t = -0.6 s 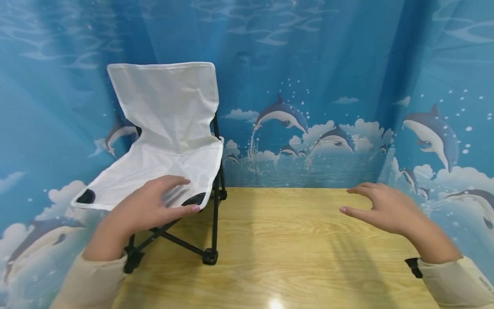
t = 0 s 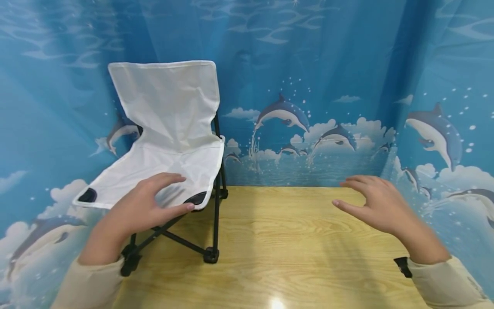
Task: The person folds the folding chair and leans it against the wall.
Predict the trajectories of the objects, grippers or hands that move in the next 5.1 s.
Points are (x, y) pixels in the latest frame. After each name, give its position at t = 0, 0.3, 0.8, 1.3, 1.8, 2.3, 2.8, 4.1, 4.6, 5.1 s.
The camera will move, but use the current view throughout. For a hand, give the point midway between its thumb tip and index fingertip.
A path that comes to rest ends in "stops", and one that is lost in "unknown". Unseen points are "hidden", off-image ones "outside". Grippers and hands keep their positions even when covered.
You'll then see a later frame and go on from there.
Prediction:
left hand: (188, 192) (183, 193) (171, 196) (159, 197) (151, 199) (142, 200) (130, 201) (107, 201) (97, 194) (94, 193)
right hand: (336, 194) (328, 194) (315, 191) (303, 189) (293, 188) (280, 184) (263, 187) (224, 196) (201, 204) (189, 207)

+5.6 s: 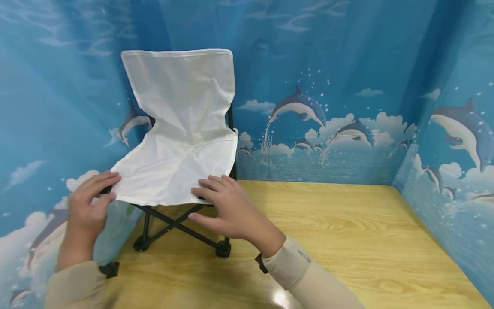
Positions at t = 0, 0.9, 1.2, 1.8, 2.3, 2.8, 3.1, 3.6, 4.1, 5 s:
white folding chair with black frame: (188, 141) (189, 142) (190, 142) (192, 143) (195, 143) (199, 144) (201, 145) (205, 146) (207, 146) (215, 146)
left hand: (115, 183) (118, 187) (118, 189) (120, 191) (124, 193) (128, 195) (130, 195) (135, 196) (139, 197) (147, 197)
right hand: (189, 205) (187, 199) (189, 200) (193, 202) (198, 203) (204, 204) (207, 206) (213, 207) (217, 208) (226, 208)

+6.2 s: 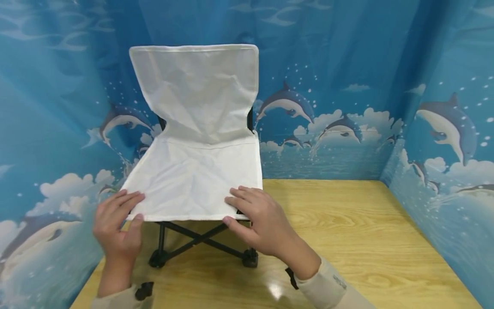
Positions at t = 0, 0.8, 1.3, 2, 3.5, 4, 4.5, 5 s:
white folding chair with black frame: (207, 146) (212, 145) (217, 145) (222, 145) (232, 144) (236, 143) (239, 143) (243, 143)
left hand: (138, 201) (145, 200) (150, 200) (158, 201) (174, 200) (178, 200) (182, 200) (187, 200)
right hand: (222, 209) (229, 209) (235, 208) (242, 208) (256, 206) (260, 205) (264, 205) (269, 205)

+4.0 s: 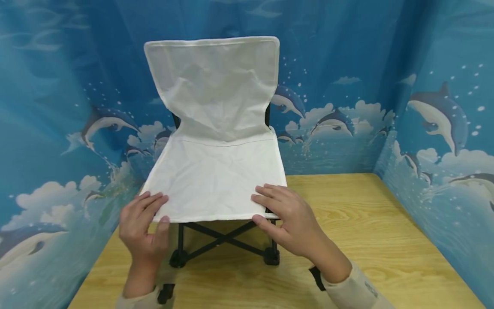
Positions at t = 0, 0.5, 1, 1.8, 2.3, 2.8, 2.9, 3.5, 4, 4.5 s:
white folding chair with black frame: (223, 143) (227, 143) (230, 143) (238, 142) (243, 142) (248, 142) (248, 142) (253, 142) (257, 142) (262, 141)
left hand: (164, 206) (168, 205) (173, 206) (182, 204) (189, 204) (195, 204) (195, 204) (203, 204) (207, 204) (214, 204)
right hand: (251, 207) (255, 207) (260, 206) (270, 205) (277, 205) (283, 205) (284, 205) (291, 205) (296, 204) (302, 204)

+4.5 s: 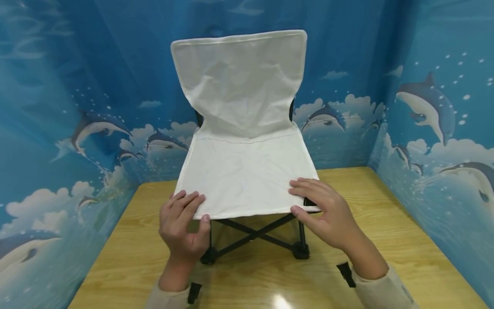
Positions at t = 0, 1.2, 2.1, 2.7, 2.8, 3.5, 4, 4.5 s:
left hand: (202, 205) (215, 205) stops
right hand: (290, 200) (303, 199) (304, 199) (306, 198) stops

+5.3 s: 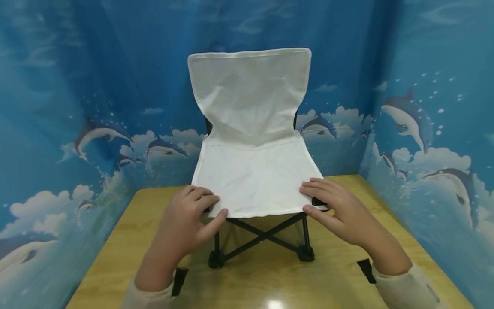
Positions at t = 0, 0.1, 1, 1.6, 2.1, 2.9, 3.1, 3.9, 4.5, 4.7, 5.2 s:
left hand: (223, 208) (224, 205) (195, 172) (200, 174) (199, 174) (208, 179) (209, 180) (223, 192) (227, 200) (228, 203) (229, 205)
right hand: (303, 199) (306, 196) (337, 166) (326, 162) (324, 163) (317, 173) (313, 176) (302, 186) (297, 196) (297, 198) (296, 201)

